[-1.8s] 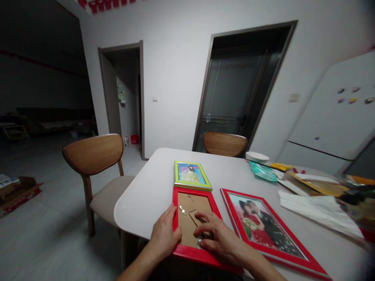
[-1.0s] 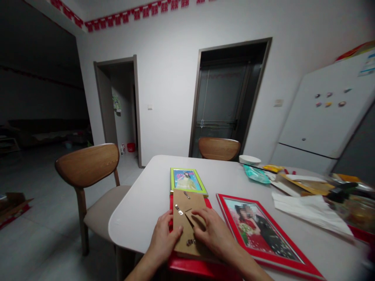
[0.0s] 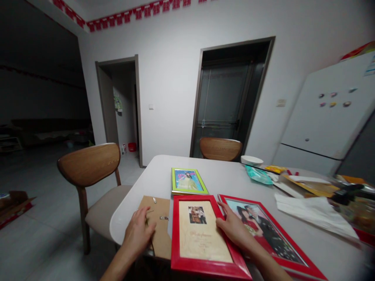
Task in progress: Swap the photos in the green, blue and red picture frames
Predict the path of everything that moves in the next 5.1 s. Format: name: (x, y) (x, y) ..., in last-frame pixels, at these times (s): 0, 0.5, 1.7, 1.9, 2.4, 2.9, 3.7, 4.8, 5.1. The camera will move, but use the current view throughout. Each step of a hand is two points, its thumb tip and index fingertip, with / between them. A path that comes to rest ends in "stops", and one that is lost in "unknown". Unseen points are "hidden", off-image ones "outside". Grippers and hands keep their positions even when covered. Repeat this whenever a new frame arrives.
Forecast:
brown backing board of the red frame: (155, 225) (148, 223) stops
purple wedding photo with beige paper insert: (200, 229) (200, 219) (180, 226) (181, 226) (169, 196) (188, 201) (206, 232) (202, 233) (202, 224)
left hand: (153, 223)/(151, 207) (215, 252)/(214, 219) (166, 254)/(172, 228) (168, 253)/(176, 231) (154, 211)/(158, 202) (170, 212)/(171, 205) (191, 275)/(189, 242) (172, 269)/(178, 237) (141, 253)/(144, 228)
right hand: (220, 219)/(219, 200) (219, 211)/(217, 194) (218, 227)/(214, 218) (208, 229)/(203, 218) (198, 219)/(193, 215) (197, 212)/(192, 212) (215, 220)/(205, 210) (206, 219)/(205, 214) (162, 238)/(164, 226)

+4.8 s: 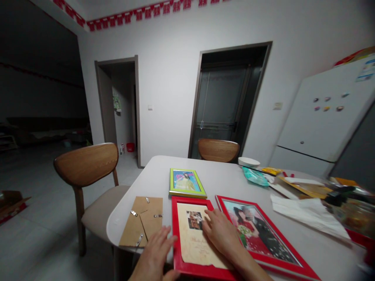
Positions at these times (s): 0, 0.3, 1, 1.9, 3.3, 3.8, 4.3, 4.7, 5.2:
red picture frame (purple wedding photo): (198, 233) (198, 233) (198, 233) (198, 233) (198, 228) (196, 228) (192, 227) stops
brown backing board of the red frame: (144, 222) (145, 221) (186, 228) (197, 228) (194, 226) stops
purple wedding photo with beige paper insert: (199, 233) (200, 223) (200, 223) hidden hidden hidden hidden hidden hidden
left hand: (169, 269)/(175, 237) (138, 254)/(141, 228) (184, 266)/(185, 241) (189, 252)/(194, 244) (199, 272)/(191, 240) (198, 275)/(192, 245) (192, 276)/(191, 246) (194, 278)/(190, 241) (194, 278)/(191, 243)
right hand: (204, 219)/(203, 214) (160, 239)/(162, 226) (205, 249)/(197, 232) (214, 251)/(208, 238) (212, 224)/(208, 227) (201, 222)/(194, 216) (179, 217)/(180, 222) (180, 218)/(177, 220) (187, 201)/(189, 204)

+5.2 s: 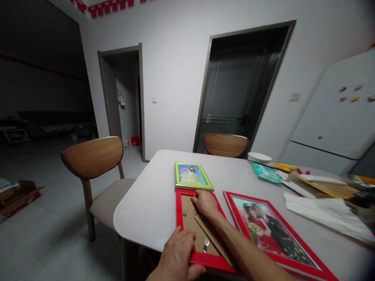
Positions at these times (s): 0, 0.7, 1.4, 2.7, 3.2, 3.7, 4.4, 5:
red picture frame (purple wedding photo): (202, 226) (200, 223) (202, 225) (281, 221) (271, 224) (265, 209) stops
purple wedding photo with beige paper insert: hidden hidden hidden (284, 220) (271, 224) (266, 208) stops
green picture frame: (192, 175) (192, 175) (192, 175) (192, 175) (192, 175) (192, 175) (199, 182) (207, 228)
blue photo of woman in yellow dress with beige paper insert: (192, 174) (192, 174) (192, 174) (192, 174) (192, 174) (192, 174) (199, 182) hidden
left hand: (202, 275)/(198, 240) (197, 270)/(196, 238) (200, 269)/(198, 249) (277, 254)/(264, 222) (259, 260)/(253, 231) (251, 237)/(243, 207) (199, 205)/(197, 195) (189, 220)/(185, 199)
right hand: (193, 197)/(195, 199) (205, 249)/(200, 255) (213, 257)/(204, 258) (297, 218)/(285, 207) (289, 222)/(284, 213) (285, 215)/(285, 211) unknown

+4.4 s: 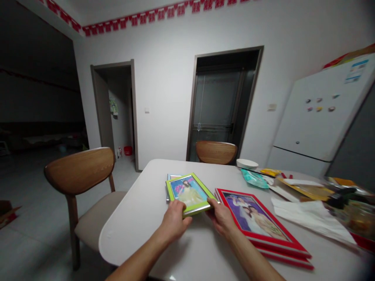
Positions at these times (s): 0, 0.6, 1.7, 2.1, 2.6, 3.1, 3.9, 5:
green picture frame: (190, 194) (199, 246) (194, 244) (193, 241) (193, 242) (193, 242) (193, 242) (198, 246)
brown backing board of the green frame: hidden (198, 242) (192, 240) (192, 240) (192, 240) (192, 240) (192, 240) (154, 231)
blue photo of woman in yellow dress with beige paper insert: (190, 193) hidden hidden hidden hidden hidden hidden (198, 243)
left hand: (191, 219)/(189, 208) (179, 238)/(176, 214) (171, 252)/(167, 223) (172, 252)/(168, 223) (171, 253)/(168, 224) (171, 253)/(170, 224) (171, 253)/(169, 225) (143, 224)/(143, 229)

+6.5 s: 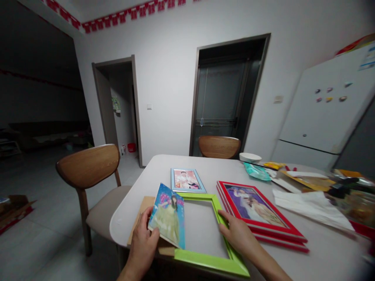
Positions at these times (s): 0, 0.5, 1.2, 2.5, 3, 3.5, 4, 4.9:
green picture frame: (202, 229) (200, 230) (199, 228) (199, 228) (199, 228) (196, 221) stops
brown backing board of the green frame: (148, 219) (148, 219) (148, 219) (148, 219) (148, 219) (148, 219) (149, 222) (195, 223)
blue photo of woman in yellow dress with beige paper insert: (169, 216) (174, 223) (175, 220) (200, 223) (200, 225) (196, 221) (198, 221) hidden
left hand: (156, 226)/(155, 207) (161, 237)/(157, 220) (176, 250)/(178, 221) (195, 257)/(194, 234) (194, 249)/(198, 241) (172, 243)/(177, 228) (143, 252)/(145, 227) (192, 249)/(193, 236)
right hand: (223, 223)/(218, 210) (218, 225)/(215, 217) (188, 217)/(188, 200) (209, 213)/(202, 209) (206, 215)/(211, 217) (198, 225)/(197, 215) (164, 238)/(164, 223) (215, 242)/(205, 229)

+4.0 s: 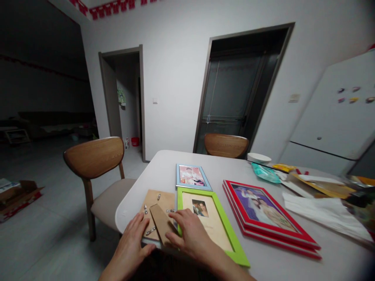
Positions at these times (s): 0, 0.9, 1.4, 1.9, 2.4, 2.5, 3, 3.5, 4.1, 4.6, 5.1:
brown backing board of the green frame: (158, 217) (204, 221) (201, 218) (200, 218) (200, 218) (200, 218) (200, 218) (200, 218) (200, 218) (200, 218) (199, 214)
left hand: (147, 244)/(149, 220) (198, 246)/(199, 233) (198, 252)/(194, 229) (198, 260)/(193, 234) (198, 257)/(192, 229) (198, 258)/(192, 226) (196, 262)/(189, 225) (198, 264)/(191, 227) (196, 261)/(191, 228) (191, 253)/(190, 228) (189, 255)/(188, 227)
right hand: (170, 233)/(170, 218) (222, 241)/(211, 227) (213, 235)/(206, 226) (217, 216)/(212, 215) (218, 216)/(214, 217) (214, 213)/(210, 210) (195, 200)/(195, 205) (193, 193)/(196, 195) (187, 214)/(184, 218) (200, 229)/(194, 232) (208, 247)/(199, 245)

